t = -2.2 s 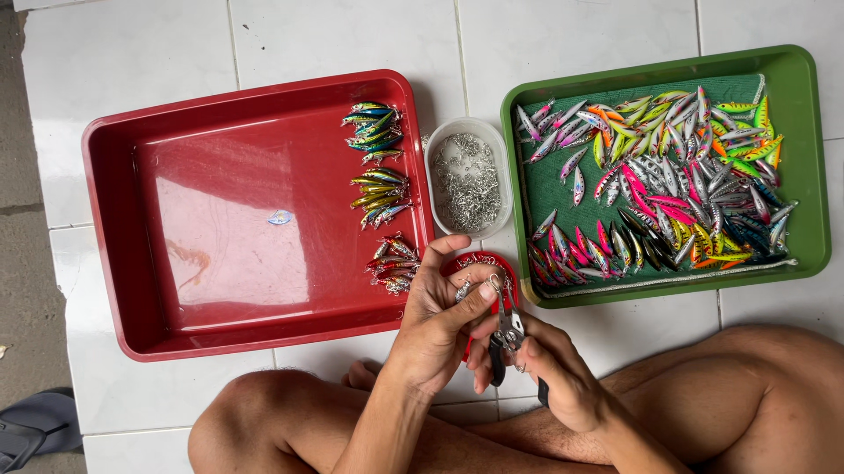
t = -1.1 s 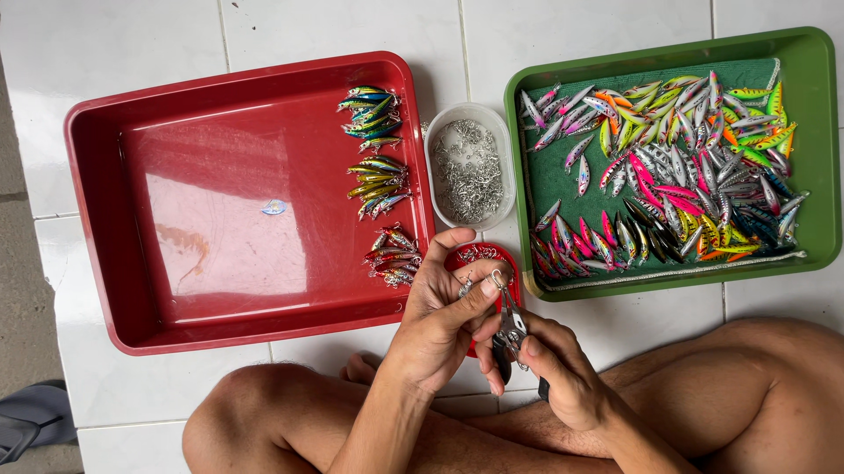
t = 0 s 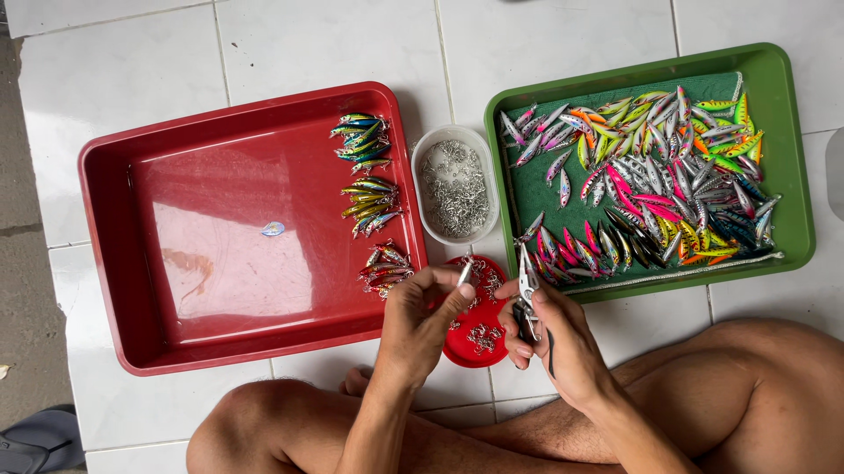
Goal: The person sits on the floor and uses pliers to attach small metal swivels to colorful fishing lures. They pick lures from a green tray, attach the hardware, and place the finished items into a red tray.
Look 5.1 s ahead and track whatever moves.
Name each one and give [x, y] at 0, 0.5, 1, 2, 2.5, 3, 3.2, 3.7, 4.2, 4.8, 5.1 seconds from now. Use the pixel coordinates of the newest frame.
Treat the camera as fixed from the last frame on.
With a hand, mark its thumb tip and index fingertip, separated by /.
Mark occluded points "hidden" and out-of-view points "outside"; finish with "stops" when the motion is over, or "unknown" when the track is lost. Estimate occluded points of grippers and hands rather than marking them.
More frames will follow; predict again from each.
metal pliers with black handles: [527, 295] [498, 314] [497, 314] [497, 326] [504, 330] [484, 316] [490, 333] [487, 315] [514, 302] [525, 288] [525, 287]
silver lure with red markings: [464, 274] [470, 269] [466, 267] [466, 270] [461, 268] [456, 273] [458, 272] [437, 269] [375, 259] [371, 252] hidden
left hand: [472, 289]/[468, 290] [480, 290]/[475, 281] [476, 285]/[472, 280] [472, 288]/[467, 288] [467, 287]/[461, 290] [462, 294]/[461, 294] [462, 293]/[464, 290] [443, 290]/[436, 289] [383, 279]/[358, 263] [348, 265]/[367, 247] [360, 261]/[384, 241]
right hand: [533, 294]/[498, 299] [494, 320]/[486, 342] [491, 320]/[479, 338] [501, 318]/[490, 346] [505, 309]/[484, 341] [485, 326]/[486, 320] [492, 321]/[473, 331] [487, 319]/[473, 335] [514, 296]/[485, 298] [525, 286]/[495, 289] [523, 286]/[494, 288]

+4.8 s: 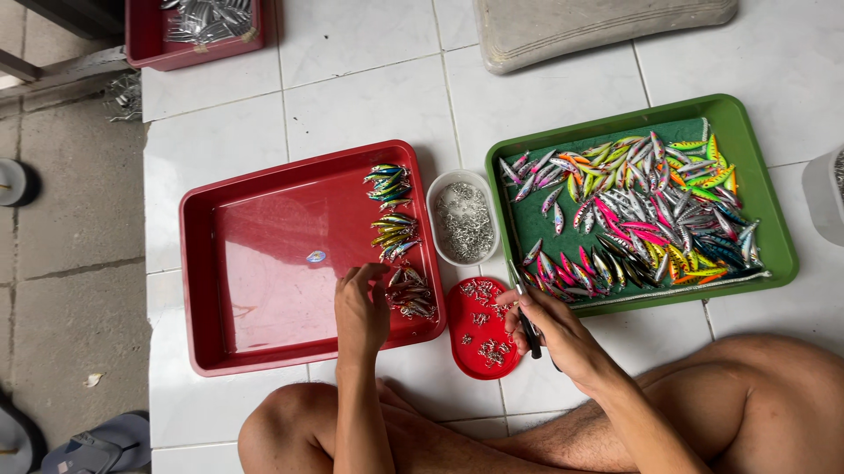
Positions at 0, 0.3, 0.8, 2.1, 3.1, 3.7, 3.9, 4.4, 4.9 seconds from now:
metal pliers with black handles: [522, 303] [522, 302] [521, 306] [574, 306] [577, 189] [631, 239] [612, 247] [584, 272] [574, 259]
left hand: [375, 287]/[391, 272] [385, 284]/[406, 268] [392, 287]/[406, 269] [427, 321]/[436, 319] [445, 325]/[443, 318] [450, 324]/[439, 319] stops
right hand: [521, 300]/[498, 305] [520, 300]/[497, 305] [518, 300]/[497, 305] [565, 311]/[570, 295] [551, 206]/[564, 194] [619, 264]/[631, 228] [606, 269]/[618, 241] [583, 287]/[582, 254] [571, 276]/[565, 250]

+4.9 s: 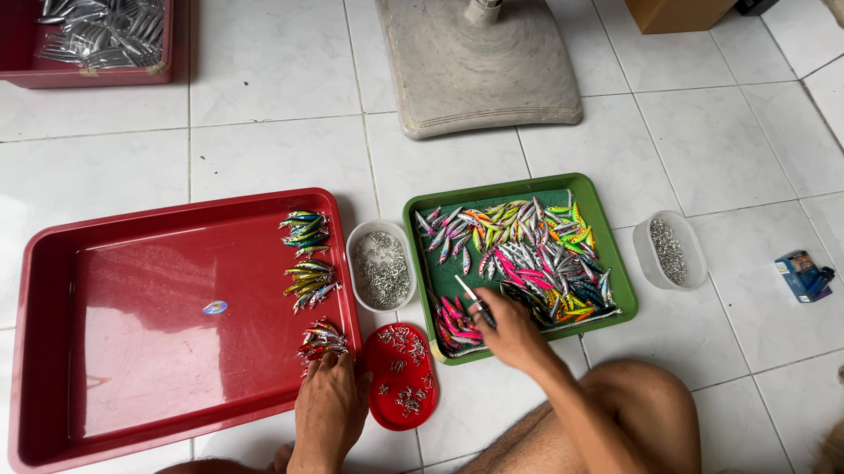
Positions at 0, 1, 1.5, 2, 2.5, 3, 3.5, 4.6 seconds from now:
metal pliers with black handles: [479, 305] [435, 373] [436, 379] [446, 405] [431, 398] [446, 394] [446, 381] [447, 356]
pink and silver lure: hidden [412, 361] [398, 349] [368, 332] [366, 342] [367, 358] [361, 359] [358, 369]
left hand: [366, 374]/[351, 375] [416, 368]/[416, 371] [402, 363]/[396, 342] [366, 337]/[375, 324] [363, 349]/[379, 341] [382, 356]/[390, 354] [379, 359]/[386, 352] [397, 364]/[390, 342]
right hand: [477, 321]/[471, 297] [409, 385]/[416, 360] [397, 395]/[414, 372] [447, 442]/[439, 398] [432, 421]/[426, 394] [453, 425]/[435, 384] [452, 418]/[435, 371] [430, 386]/[427, 357]

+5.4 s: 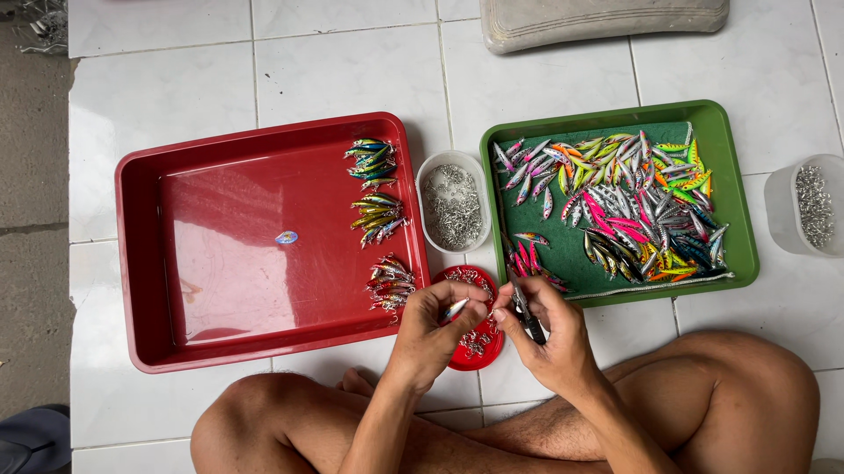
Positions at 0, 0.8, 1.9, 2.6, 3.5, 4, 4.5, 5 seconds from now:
metal pliers with black handles: [522, 308] [487, 339] [480, 341] [494, 324] [485, 320] [490, 335] [480, 321] [491, 332]
small metal swivel hook: [487, 307] [471, 298] [472, 298] hidden hidden hidden hidden hidden
left hand: [486, 304]/[488, 298] [469, 297]/[470, 292] [470, 297]/[475, 299] [442, 282]/[449, 273] [452, 294]/[458, 297] [450, 307]/[458, 303] [451, 311]/[456, 305] [453, 300]/[458, 297]
right hand: [499, 312]/[503, 294] [494, 353]/[470, 350] [492, 347]/[455, 342] [498, 331]/[472, 334] [484, 328]/[477, 332] [500, 322]/[473, 328] [485, 334]/[476, 323] [493, 318]/[483, 346]

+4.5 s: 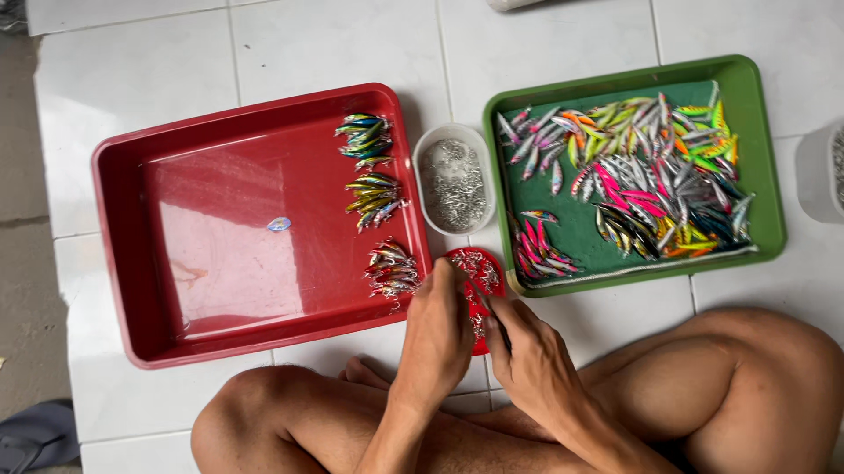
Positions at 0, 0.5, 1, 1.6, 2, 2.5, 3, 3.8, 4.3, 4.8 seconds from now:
metal pliers with black handles: [487, 309] [498, 322] [479, 315] [477, 301] [471, 310] [489, 320] [525, 328] [526, 330] [528, 322] [534, 321]
left hand: [455, 301]/[461, 295] [457, 289]/[463, 286] [447, 277]/[452, 278] [445, 285]/[451, 279] [443, 289]/[454, 280] [443, 288]/[452, 272] [428, 280]/[436, 256] [465, 295]/[455, 258] [469, 294]/[469, 265] [470, 294]/[455, 256]
right hand: [492, 323]/[482, 311] [500, 307]/[489, 337] [484, 306]/[469, 332] [477, 307]/[468, 312] [477, 311]/[465, 320] [490, 314]/[476, 334] [517, 338]/[524, 319] [512, 340]/[507, 325] [517, 332]/[502, 319] [517, 332]/[504, 306]

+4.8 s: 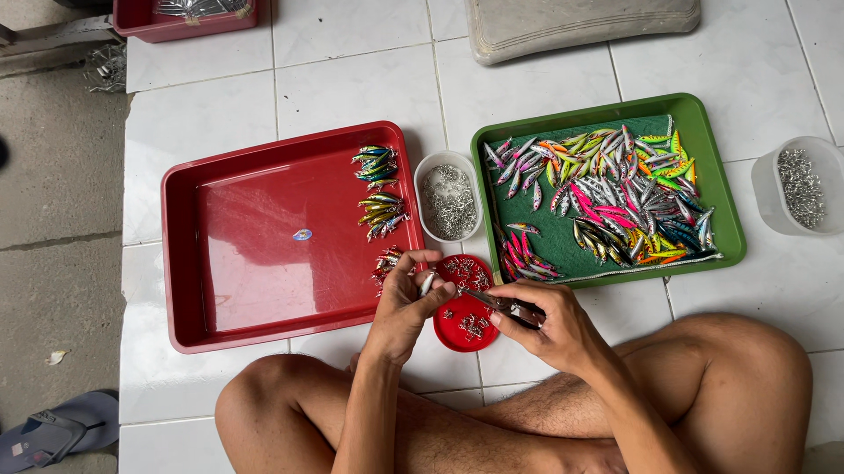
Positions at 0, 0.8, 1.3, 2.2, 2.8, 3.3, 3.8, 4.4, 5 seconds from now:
metal pliers with black handles: [506, 307] [510, 307] [508, 310] [517, 289] [495, 303] [472, 320] [472, 326] [469, 320] [468, 321]
pink and silver lure: [427, 283] [426, 287] [428, 282] [446, 293] [431, 287] [427, 285] [424, 286] [424, 286] [431, 288]
small metal swivel hook: [462, 290] [466, 291] [462, 296] [480, 301] [461, 282] stops
left hand: [453, 286]/[442, 257] [455, 285]/[450, 256] [460, 285]/[449, 250] [479, 294]/[458, 250] [462, 287]/[438, 245] [454, 286]/[431, 247] [453, 287]/[429, 258] [451, 284]/[426, 266] [456, 287]/[437, 263]
right hand: [491, 315]/[482, 295] [493, 314]/[483, 303] [491, 317]/[481, 307] [485, 308]/[497, 289] [488, 313]/[475, 310] [481, 317]/[458, 338] [480, 313]/[459, 334] [477, 309]/[454, 338] [479, 317]/[448, 334]

